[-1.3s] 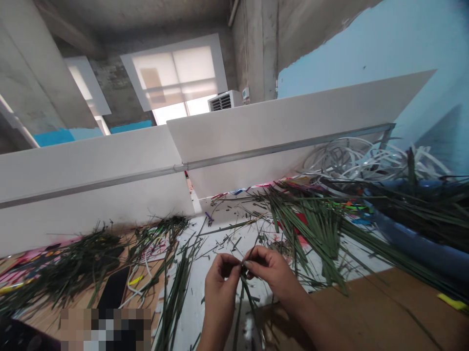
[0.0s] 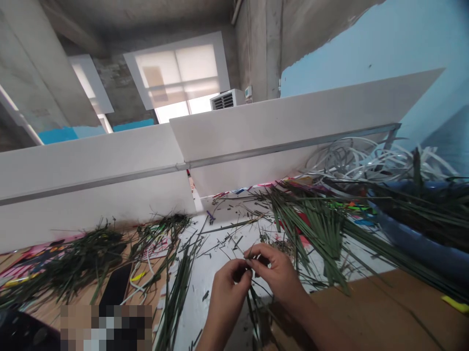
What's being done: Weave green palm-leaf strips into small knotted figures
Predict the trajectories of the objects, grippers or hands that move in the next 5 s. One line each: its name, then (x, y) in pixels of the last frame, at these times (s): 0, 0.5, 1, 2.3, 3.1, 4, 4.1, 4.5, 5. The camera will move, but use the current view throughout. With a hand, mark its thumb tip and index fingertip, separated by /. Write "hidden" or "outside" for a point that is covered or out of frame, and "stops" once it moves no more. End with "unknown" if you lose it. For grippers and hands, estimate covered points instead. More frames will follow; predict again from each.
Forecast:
left hand: (251, 270)/(255, 270) (242, 258)/(242, 259) (244, 265)/(240, 262) (241, 266)/(243, 259) (244, 264)/(245, 268) (241, 267)/(246, 267) (241, 266)/(245, 266) (236, 260)/(235, 255) (231, 261)/(231, 255)
right hand: (248, 260)/(246, 261) (250, 260)/(247, 262) (248, 265)/(247, 268) (248, 270)/(247, 270) (249, 266)/(248, 265) (251, 264)/(250, 266) (250, 264)/(249, 266) (250, 262)/(249, 264) (252, 259)/(251, 262)

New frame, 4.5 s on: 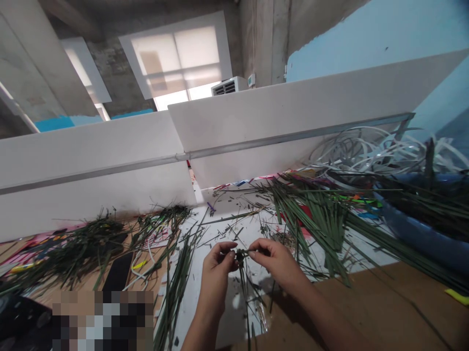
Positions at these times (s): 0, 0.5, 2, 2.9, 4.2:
left hand: (236, 251)/(235, 246) (231, 251)/(231, 245) (237, 257)/(238, 250) (242, 256)/(246, 257) (246, 259)/(242, 253)
right hand: (250, 253)/(249, 255) (252, 250)/(251, 253) (252, 250)/(251, 253) (245, 257)/(246, 264) (250, 258)/(244, 256)

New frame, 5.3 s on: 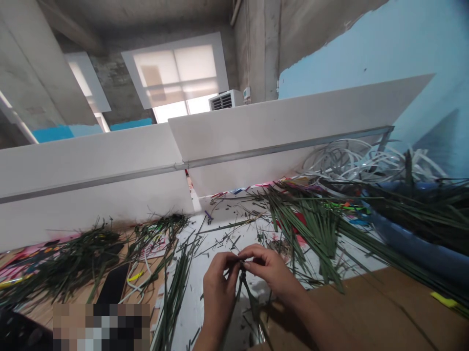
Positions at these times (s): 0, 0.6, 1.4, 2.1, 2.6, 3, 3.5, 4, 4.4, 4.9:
knotted green palm-leaf figure: (241, 264) (245, 268) (242, 268) (241, 267) (240, 263) (238, 260) (237, 258) (236, 254) (241, 248) (235, 253)
left hand: (237, 263)/(239, 262) (240, 266)/(242, 267) (237, 265)/(240, 266) (237, 265)/(240, 266) (234, 262)/(237, 261) (231, 260)/(235, 259) (227, 260)/(231, 260) (223, 255)/(226, 256) (238, 259)/(238, 253) (235, 259)/(243, 260)
right hand: (244, 264)/(238, 259) (252, 261)/(247, 258) (247, 260)/(245, 255) (247, 266)/(238, 260) (251, 259)/(248, 263) (253, 255)/(252, 262) (258, 252)/(258, 259) (257, 249)/(256, 255) (255, 243)/(254, 244) (252, 248)/(249, 248)

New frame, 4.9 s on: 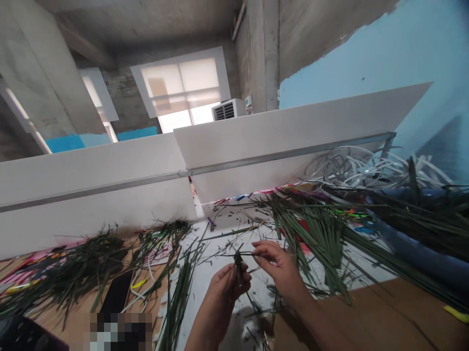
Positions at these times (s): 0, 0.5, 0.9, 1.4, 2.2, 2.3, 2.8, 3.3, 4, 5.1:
knotted green palm-leaf figure: (238, 260) (240, 259) (247, 261) (248, 266) (242, 262) (240, 261) (243, 263) (246, 263) (247, 266) (249, 275)
left hand: (238, 266)/(246, 268) (246, 269)/(241, 267) (249, 272)/(247, 269) (250, 277)/(251, 272) (246, 270)/(242, 265) (246, 270)/(242, 265) (248, 272)/(243, 267) (249, 268)/(246, 266) (252, 272)/(247, 271) (249, 270)/(248, 276)
right hand: (256, 256)/(253, 256) (249, 266)/(244, 254) (252, 256)/(250, 257) (252, 256)/(251, 261) (245, 268)/(248, 272) (245, 269)/(248, 272) (248, 266)/(248, 262) (249, 261)/(249, 261) (249, 264)/(251, 265) (253, 267)/(250, 256)

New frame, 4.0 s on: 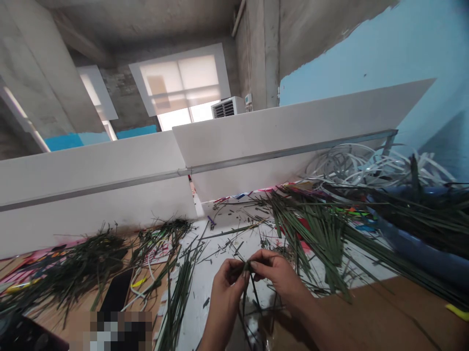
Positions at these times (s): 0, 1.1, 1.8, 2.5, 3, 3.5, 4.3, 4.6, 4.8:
left hand: (252, 271)/(246, 270) (249, 269)/(247, 275) (242, 265)/(239, 266) (243, 266)/(243, 262) (244, 267)/(244, 263) (243, 265)/(245, 265) (249, 271)/(245, 266) stops
right hand: (248, 263)/(251, 264) (253, 266)/(250, 255) (248, 263)/(248, 263) (244, 274)/(253, 275) (246, 271)/(249, 268) (248, 269)/(248, 267) stops

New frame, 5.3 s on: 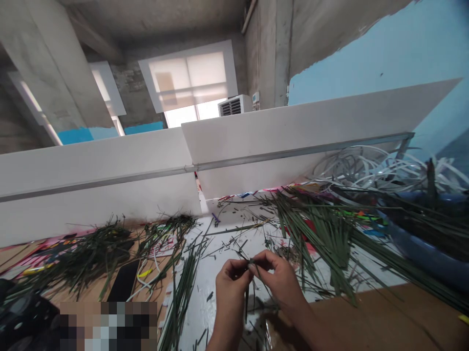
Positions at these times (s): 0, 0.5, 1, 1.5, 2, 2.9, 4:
knotted green palm-leaf figure: (250, 264) (251, 263) (243, 259) (248, 259) (251, 263) (258, 278) (235, 262)
left hand: (257, 267)/(248, 266) (255, 267)/(248, 263) (245, 263)/(241, 255) (248, 268)/(243, 254) (253, 267)/(249, 262) (262, 277)/(255, 276) (239, 262)/(237, 261)
right hand: (250, 265)/(252, 266) (250, 262)/(255, 263) (252, 260)/(253, 259) (252, 261)/(252, 258) (255, 259)/(251, 255) (256, 268)/(258, 268) (262, 253)/(263, 253)

